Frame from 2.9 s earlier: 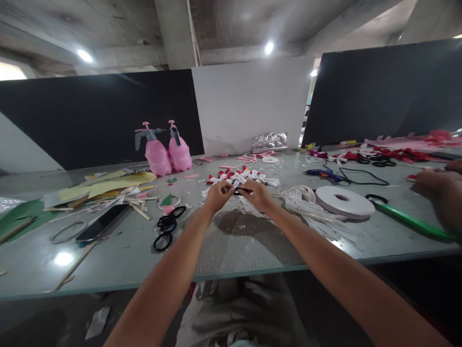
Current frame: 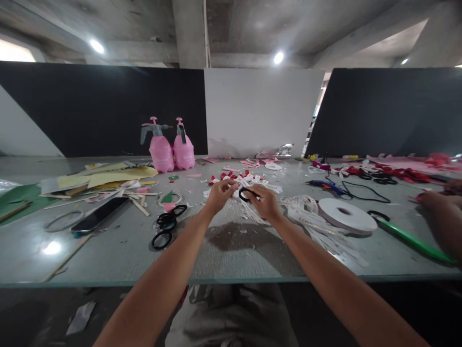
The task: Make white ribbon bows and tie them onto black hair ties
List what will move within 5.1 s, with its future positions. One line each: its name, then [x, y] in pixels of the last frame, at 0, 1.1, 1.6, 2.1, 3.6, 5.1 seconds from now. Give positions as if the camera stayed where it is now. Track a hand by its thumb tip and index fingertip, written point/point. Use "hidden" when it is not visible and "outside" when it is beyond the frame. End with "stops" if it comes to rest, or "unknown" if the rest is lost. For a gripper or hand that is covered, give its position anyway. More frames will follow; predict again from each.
left hand: [239, 187]/[238, 188] [228, 183]/[232, 187] [249, 196]/[245, 193] [247, 192]/[244, 195] stops
right hand: [246, 193]/[243, 192] [247, 191]/[245, 194] [250, 190]/[251, 196] [250, 188]/[251, 194] [249, 188]/[251, 196] [252, 188]/[251, 185]

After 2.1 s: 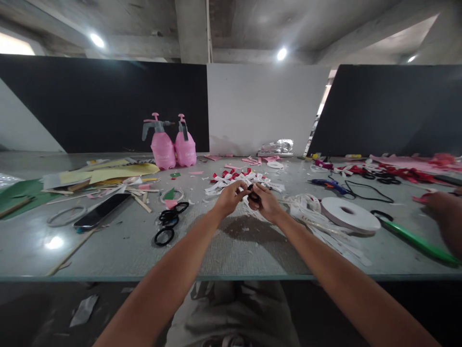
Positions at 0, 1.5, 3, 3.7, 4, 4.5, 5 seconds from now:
black hair tie: [253, 197] [255, 195] [240, 189] [242, 189] [242, 189] [243, 190] [231, 188]
left hand: [250, 190]/[247, 192] [250, 192]/[248, 192] [249, 190]/[246, 189] [249, 189]/[248, 188] [247, 189]/[246, 189] [247, 192]/[248, 191] [234, 185]/[235, 185]
right hand: [253, 186]/[253, 192] [252, 186]/[254, 193] [255, 185]/[254, 182] [251, 189]/[247, 186] [249, 191]/[245, 189] [251, 192]/[247, 191] [253, 191]/[250, 192]

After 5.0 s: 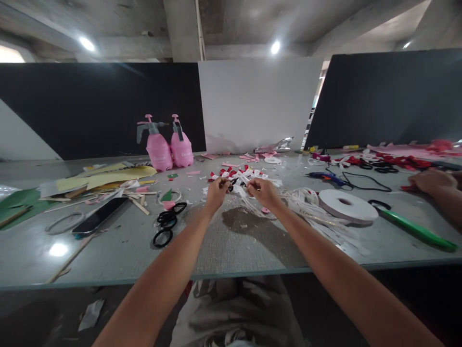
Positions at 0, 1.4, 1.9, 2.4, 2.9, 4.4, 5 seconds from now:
black hair tie: [228, 186] [245, 187] [239, 186] [242, 185] [241, 190] [244, 188] [247, 191]
left hand: [231, 183]/[232, 182] [244, 191]/[244, 192] [239, 186]/[240, 190] [240, 186]/[240, 193] [242, 188]/[243, 190] [239, 182]/[241, 181] [240, 187]/[243, 185]
right hand: [249, 188]/[247, 189] [253, 188]/[253, 188] [250, 181]/[245, 179] [244, 185]/[243, 187] [244, 184]/[243, 188] [245, 183]/[242, 182] [245, 183]/[243, 188]

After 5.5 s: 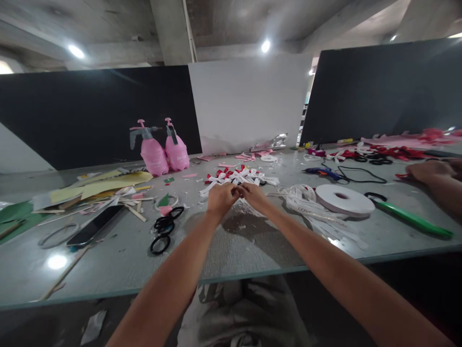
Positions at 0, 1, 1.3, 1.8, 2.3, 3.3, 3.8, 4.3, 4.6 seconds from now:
black hair tie: [240, 191] [248, 206] [246, 233] [244, 220] [224, 215] stops
white ribbon strip: hidden hidden hidden hidden [320, 231] [239, 178] [231, 175] [232, 171] [242, 177]
left hand: [235, 191]/[236, 191] [239, 194]/[240, 194] [235, 215]/[240, 217] [246, 227]/[241, 213] [221, 213]/[222, 204] [228, 170]/[225, 182] [204, 167]/[205, 178] [189, 167]/[196, 176] [229, 172]/[228, 184]
right hand: [238, 187]/[237, 194] [258, 195]/[250, 206] [258, 225]/[243, 233] [255, 215]/[251, 214] [290, 195]/[289, 195] [248, 179]/[253, 185] [253, 179]/[257, 184] [274, 168]/[276, 171] [262, 168]/[258, 167]

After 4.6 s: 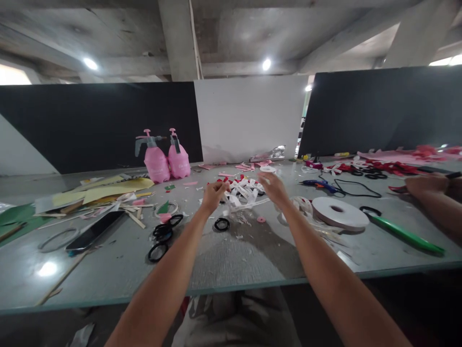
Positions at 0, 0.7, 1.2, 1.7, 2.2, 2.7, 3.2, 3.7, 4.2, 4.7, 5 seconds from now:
white ribbon strip: [240, 187] [228, 192] [227, 191] [226, 185] [230, 191] [231, 197] [235, 195] stops
left hand: [228, 182]/[227, 193] [229, 186]/[231, 188] [225, 186]/[225, 186] [232, 188]/[230, 194] [230, 187]/[230, 190] [232, 188]/[234, 198] [238, 195]/[233, 201] [235, 193]/[230, 197] stops
right hand: [260, 179]/[256, 178] [227, 200]/[229, 205] [231, 195]/[231, 202] [233, 192]/[233, 198] [233, 192]/[234, 196] [236, 193]/[235, 195] [236, 190]/[236, 201] [236, 194]/[240, 198] [233, 195]/[235, 197] [235, 190]/[235, 193] [235, 194]/[234, 193]

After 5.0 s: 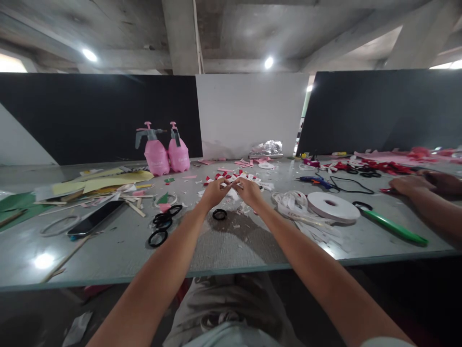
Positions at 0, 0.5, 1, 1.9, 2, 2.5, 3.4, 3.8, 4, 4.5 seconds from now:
white ribbon strip: [232, 187] [232, 189] [228, 183] [231, 188] [231, 188] [231, 188] [235, 179] [231, 162] [232, 165] [241, 174]
left hand: [232, 186]/[230, 186] [233, 187]/[233, 186] [220, 176]/[221, 180] [233, 186]/[230, 185] [233, 186]/[228, 186] [230, 183]/[229, 185] [226, 178]/[222, 184] [213, 156]/[210, 162] [209, 158]/[206, 161] [202, 167]/[200, 169]
right hand: [233, 186]/[232, 185] [235, 186]/[236, 187] [235, 186]/[237, 187] [231, 188]/[232, 192] [232, 188]/[232, 192] [233, 186]/[231, 190] [245, 179]/[249, 184] [250, 165]/[254, 172] [257, 168]/[260, 175] [282, 179]/[284, 182]

